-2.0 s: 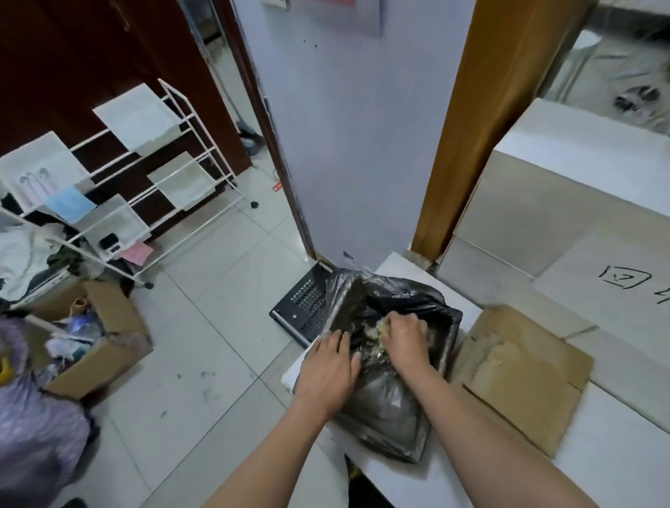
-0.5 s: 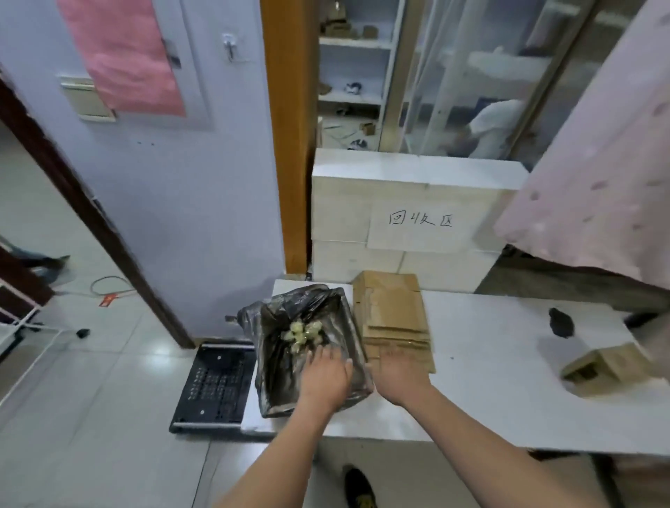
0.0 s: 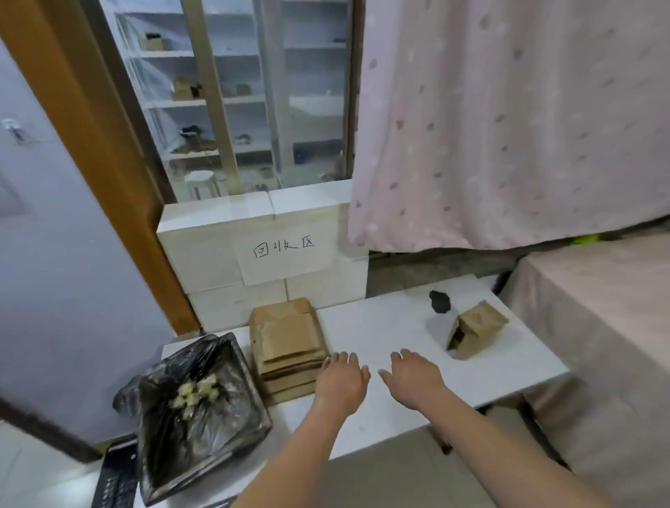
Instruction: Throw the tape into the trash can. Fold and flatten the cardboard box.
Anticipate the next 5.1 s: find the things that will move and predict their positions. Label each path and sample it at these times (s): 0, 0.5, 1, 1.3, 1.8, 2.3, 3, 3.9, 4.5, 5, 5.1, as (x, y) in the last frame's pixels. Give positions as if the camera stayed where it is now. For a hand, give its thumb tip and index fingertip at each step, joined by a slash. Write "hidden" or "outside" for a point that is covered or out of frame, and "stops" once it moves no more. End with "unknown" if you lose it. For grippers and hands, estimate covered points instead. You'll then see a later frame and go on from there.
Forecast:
small brown cardboard box: (476, 329) (476, 329) (478, 327) (473, 334) (449, 334) (458, 330) (467, 334) (466, 335) (467, 332) (475, 325) (470, 325)
left hand: (362, 364)/(350, 359) (478, 348)/(460, 345) (476, 321)/(464, 323) (458, 324)/(448, 332) (432, 324)/(431, 329) (447, 309)/(450, 314) (479, 306)/(463, 313) (470, 321)/(457, 322) (478, 314)/(461, 317) (476, 300)/(481, 302) (481, 302)/(480, 305)
right hand: (381, 367)/(397, 358) (504, 349)/(509, 348) (505, 321)/(505, 317) (485, 328)/(470, 297) (481, 317)/(462, 294) (495, 314)/(475, 290) (490, 306)/(485, 308) (500, 300)/(508, 305) (489, 307)/(498, 297) (501, 289)/(499, 296) (500, 289)/(500, 300)

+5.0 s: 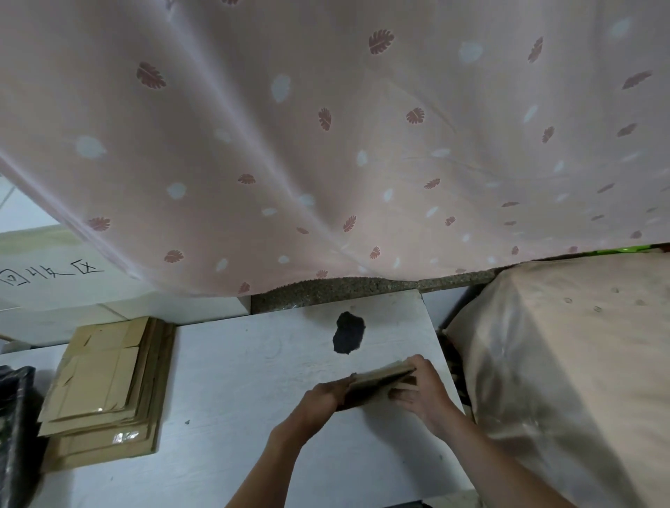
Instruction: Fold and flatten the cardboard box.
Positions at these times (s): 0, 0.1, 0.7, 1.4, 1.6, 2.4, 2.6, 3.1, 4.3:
small brown cardboard box: (375, 384) (370, 380) (380, 387) (379, 386) (378, 387) (374, 392) (368, 396) (315, 473) outside
left hand: (350, 378)/(361, 380) (356, 384)/(362, 381) (366, 416)/(362, 392) (376, 394)/(363, 368) (375, 393)/(363, 368) (365, 397)/(346, 366) (357, 407)/(310, 405) outside outside
right hand: (403, 360)/(398, 369) (405, 357)/(405, 370) (413, 403)/(421, 371) (386, 388)/(390, 360) (386, 387)/(391, 359) (405, 387)/(407, 384) (392, 395)/(390, 388) (369, 478)/(360, 461) outside/(119, 469)

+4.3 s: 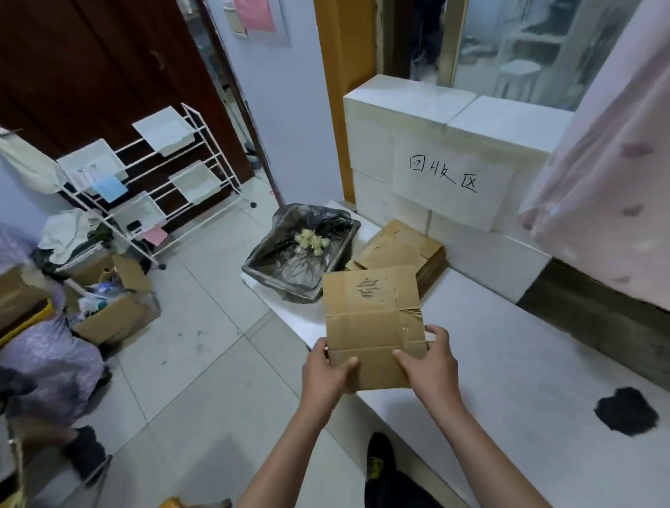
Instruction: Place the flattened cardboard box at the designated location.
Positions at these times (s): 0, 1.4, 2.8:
small brown cardboard box: (374, 327) (383, 241) (393, 252)
left hand: (354, 357)/(341, 341) (360, 244)/(358, 238) (386, 253)/(389, 237)
right hand: (395, 349)/(421, 328) (385, 261)/(405, 261) (392, 254)/(413, 247)

